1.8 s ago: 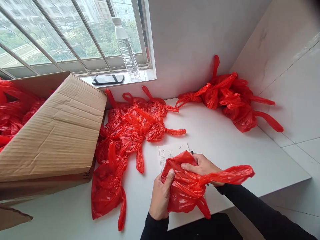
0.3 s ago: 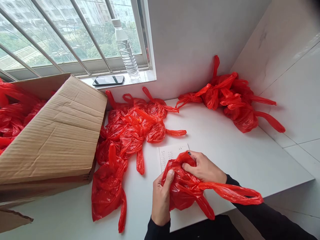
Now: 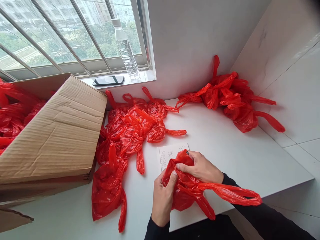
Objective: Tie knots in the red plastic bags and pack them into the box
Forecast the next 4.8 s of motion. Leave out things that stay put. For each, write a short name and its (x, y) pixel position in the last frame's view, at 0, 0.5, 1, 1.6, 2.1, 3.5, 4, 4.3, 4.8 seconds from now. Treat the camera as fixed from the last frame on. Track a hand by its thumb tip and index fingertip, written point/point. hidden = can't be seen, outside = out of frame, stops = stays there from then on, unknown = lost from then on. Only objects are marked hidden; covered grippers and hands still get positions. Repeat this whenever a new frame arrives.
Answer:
knotted red plastic bag: (182, 181) (181, 183) (180, 180) (181, 180) (176, 177) (175, 177) (177, 175) (179, 178) (182, 182)
black and white pen: (188, 153) (190, 154) (202, 164) (204, 171) (205, 173) (204, 175) (207, 166) (209, 156) (191, 158)
left hand: (176, 171)/(178, 166) (173, 171)/(176, 168) (174, 173)/(179, 174) (178, 176)/(177, 166) (172, 171)/(172, 163) (172, 171)/(171, 162) (176, 174)/(179, 173) (178, 176)/(179, 180) (179, 177)/(180, 176)
right hand: (178, 165)/(179, 164) (180, 166)/(178, 166) (184, 159)/(192, 165) (186, 164)/(185, 166) (191, 158)/(189, 168) (187, 167)/(182, 170) (193, 154)/(190, 155) (193, 145)/(190, 146) (185, 171)/(184, 170)

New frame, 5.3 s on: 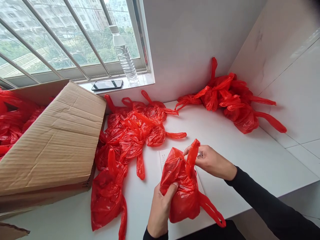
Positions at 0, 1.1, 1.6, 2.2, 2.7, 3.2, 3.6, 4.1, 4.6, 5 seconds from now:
knotted red plastic bag: (181, 187) (182, 186) (181, 183) (177, 182) (179, 177) (178, 175) (179, 172) (179, 174) (177, 180) (180, 177)
black and white pen: (200, 155) (205, 180) (203, 172) (202, 176) (202, 167) (200, 167) (202, 165) (200, 167) (200, 172) (201, 167)
left hand: (179, 181)/(181, 181) (179, 179)/(181, 182) (176, 178)/(178, 172) (171, 174)/(174, 169) (176, 181)/(172, 167) (178, 180)/(175, 167) (175, 181)/(175, 171) (173, 177)/(176, 171) (175, 176)/(180, 179) (184, 187)/(182, 175)
right hand: (189, 159)/(187, 157) (185, 166)/(186, 170) (188, 172)/(183, 165) (187, 178)/(180, 170) (189, 174)/(185, 172) (189, 174)/(190, 173) (192, 169)/(192, 172) (189, 175)/(190, 176) (189, 182)/(189, 181) (191, 171)/(190, 173)

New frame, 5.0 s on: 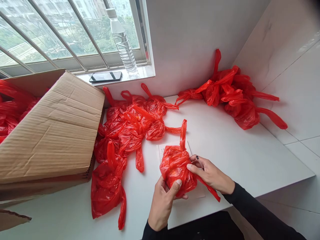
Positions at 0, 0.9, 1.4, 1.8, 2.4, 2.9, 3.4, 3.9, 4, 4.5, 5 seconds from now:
black and white pen: (198, 161) (201, 163) (199, 165) (198, 165) (199, 165) (205, 178) (199, 164) (198, 166) (198, 168) (200, 166) (210, 181)
left hand: (181, 179)/(179, 168) (179, 176)/(178, 174) (174, 173)/(171, 164) (177, 176)/(174, 164) (174, 170)/(178, 166) (170, 169)/(174, 167) (179, 173)/(178, 169) (180, 175)/(180, 168) (179, 174)/(180, 171) (183, 177)/(182, 172) (176, 174)/(175, 164)
right hand: (188, 165)/(187, 167) (188, 168)/(184, 162) (187, 170)/(180, 167) (188, 166)/(180, 165) (186, 170)/(187, 171) (191, 163)/(198, 178) (187, 167)/(186, 173) (186, 173)/(182, 171) (185, 180)/(184, 176) (187, 178)/(185, 173) (191, 178)/(198, 187)

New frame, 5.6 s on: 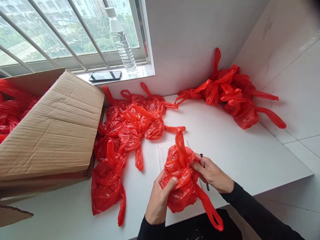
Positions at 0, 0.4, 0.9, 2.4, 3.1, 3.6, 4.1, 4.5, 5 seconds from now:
knotted red plastic bag: (180, 178) (179, 179) (139, 179) (128, 175) stops
knotted red plastic bag: (192, 94) (192, 94) (192, 94) (192, 94) (189, 90) (172, 156) (186, 181) (187, 182) (185, 179)
black and white pen: (205, 171) (203, 174) (199, 177) (191, 150) (197, 105) (208, 150) (211, 169) (204, 164) (199, 158)
left hand: (177, 176)/(179, 169) (171, 171)/(173, 162) (136, 176)/(132, 166) (152, 153)/(150, 140) (153, 164)/(154, 152) (157, 158)/(170, 155) (179, 183)/(174, 165) (180, 171)/(181, 165) (181, 169)/(182, 166)
right hand: (191, 162)/(185, 162) (189, 164)/(182, 165) (181, 169)/(177, 168) (183, 149)/(183, 149) (188, 92)/(188, 94) (192, 145)/(192, 149) (192, 161)/(186, 158) (191, 167)/(185, 161) (186, 164)/(183, 161)

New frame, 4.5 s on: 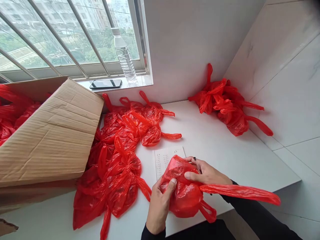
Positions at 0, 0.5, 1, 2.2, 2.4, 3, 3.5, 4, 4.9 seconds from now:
knotted red plastic bag: (183, 188) (181, 186) (181, 185) (181, 180) (178, 180) (181, 179) (181, 182) (181, 181) (181, 176)
black and white pen: (199, 170) (194, 164) (194, 164) (202, 168) (203, 175) (205, 172) (203, 172) (203, 174) (210, 186)
left hand: (177, 177)/(178, 172) (177, 176)/(178, 172) (177, 174)/(177, 175) (175, 174)/(176, 166) (174, 173)/(172, 165) (176, 176)/(175, 167) (177, 174)/(180, 178) (179, 178)/(180, 177) (175, 178)/(172, 166)
right hand: (186, 173)/(181, 168) (182, 170)/(180, 168) (182, 174)/(181, 172) (187, 160)/(185, 161) (187, 166)/(182, 161) (191, 164)/(191, 162) (189, 173)/(184, 162) (188, 171)/(189, 169) (191, 165)/(190, 163)

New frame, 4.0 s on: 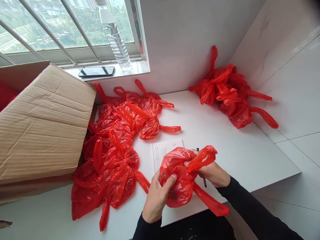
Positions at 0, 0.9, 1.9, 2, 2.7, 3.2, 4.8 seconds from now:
knotted red plastic bag: (178, 177) (178, 171) (176, 165) (176, 166) (176, 177) (152, 159) (152, 159)
black and white pen: (202, 170) (208, 180) (201, 165) (200, 164) (202, 164) (175, 158) (197, 210)
left hand: (177, 174)/(178, 171) (172, 173)/(169, 160) (174, 172)/(175, 165) (175, 174)/(174, 164) (165, 173)/(162, 161) (130, 165)/(121, 154) (126, 172)/(117, 162)
right hand: (186, 167)/(187, 164) (189, 160)/(188, 157) (188, 169)/(182, 166) (188, 167)/(183, 165) (189, 170)/(181, 168) (167, 162)/(164, 150) (168, 231)/(164, 226)

